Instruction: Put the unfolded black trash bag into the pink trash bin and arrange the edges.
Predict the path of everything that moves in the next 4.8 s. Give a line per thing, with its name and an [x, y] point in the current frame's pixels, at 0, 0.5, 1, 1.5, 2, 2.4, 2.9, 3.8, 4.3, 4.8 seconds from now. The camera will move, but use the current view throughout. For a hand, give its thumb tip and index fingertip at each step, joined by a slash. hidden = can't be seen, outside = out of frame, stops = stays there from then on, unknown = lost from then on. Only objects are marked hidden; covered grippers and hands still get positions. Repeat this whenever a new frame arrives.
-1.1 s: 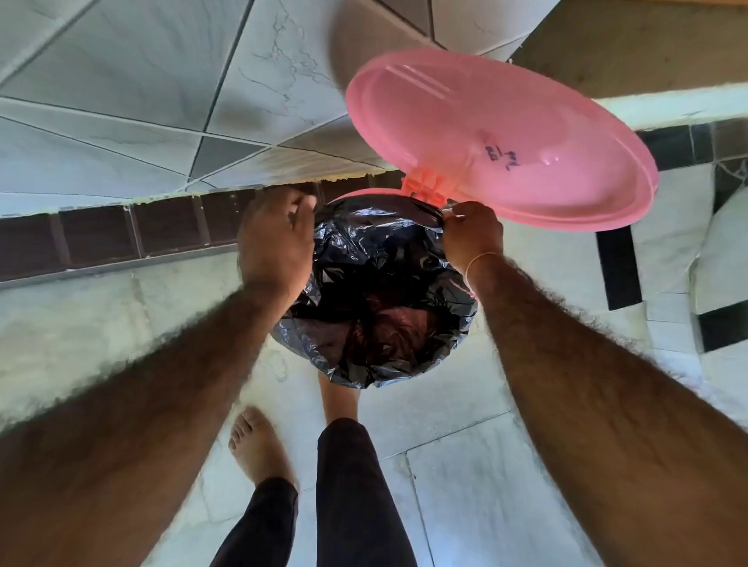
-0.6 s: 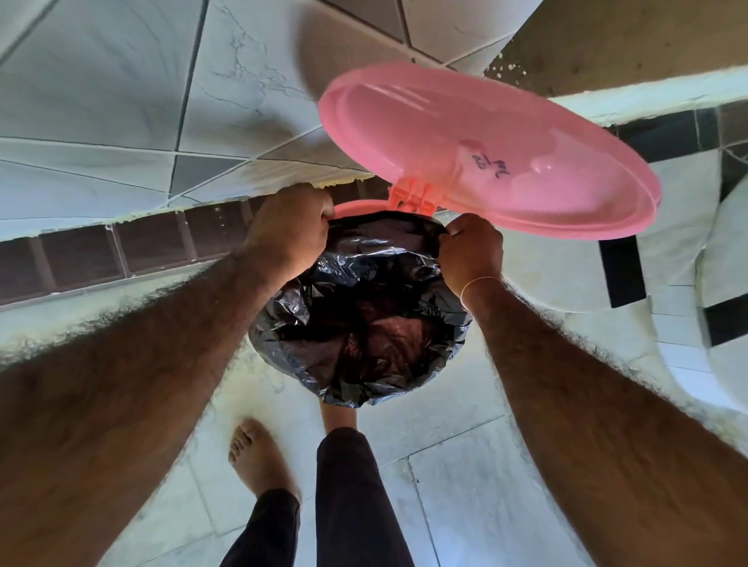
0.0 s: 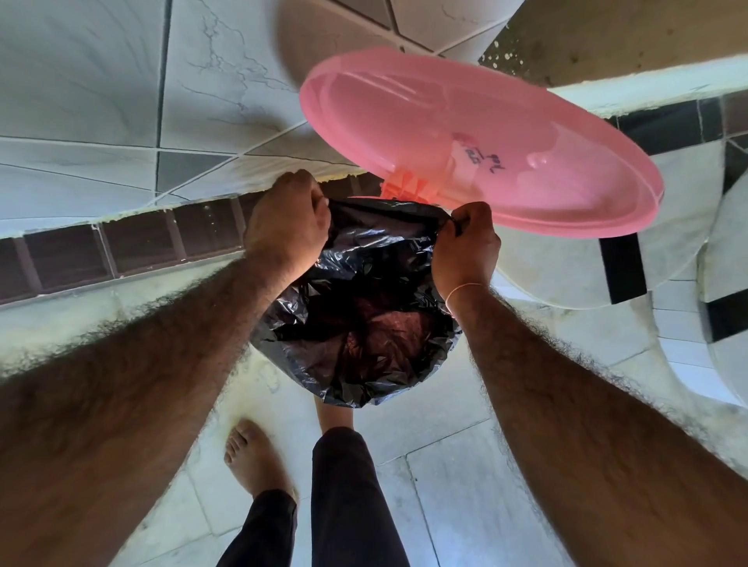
left hand: [324, 197]/[319, 201] [316, 214]/[325, 185] [268, 235]/[297, 233] [267, 247]/[272, 238] [271, 267]/[260, 257] [227, 264]/[255, 252] [253, 292]/[282, 261] [266, 351]/[275, 338] [213, 320]/[217, 301] [333, 224]/[318, 197]
right hand: [456, 228]/[455, 223] [423, 226]/[437, 217] [417, 256]/[437, 259] [420, 258]/[439, 265] [432, 243]/[436, 268] [442, 239]/[436, 275] [456, 251]/[427, 265] [412, 385]/[412, 373] [491, 348]/[497, 338] [452, 227]/[440, 250]

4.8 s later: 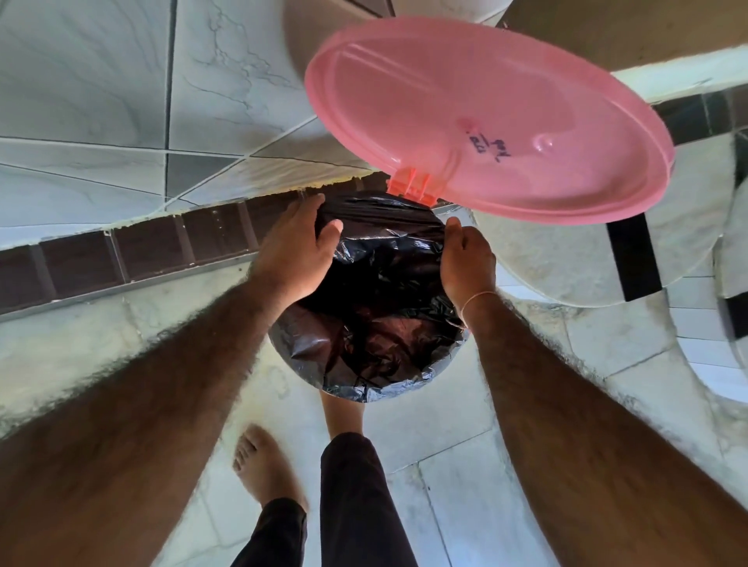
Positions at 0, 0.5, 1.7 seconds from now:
left hand: [337, 219]/[322, 194] [354, 246]/[340, 213] [246, 269]/[274, 260]
right hand: [457, 220]/[446, 245] [423, 240]/[437, 220] [454, 297]/[461, 290]

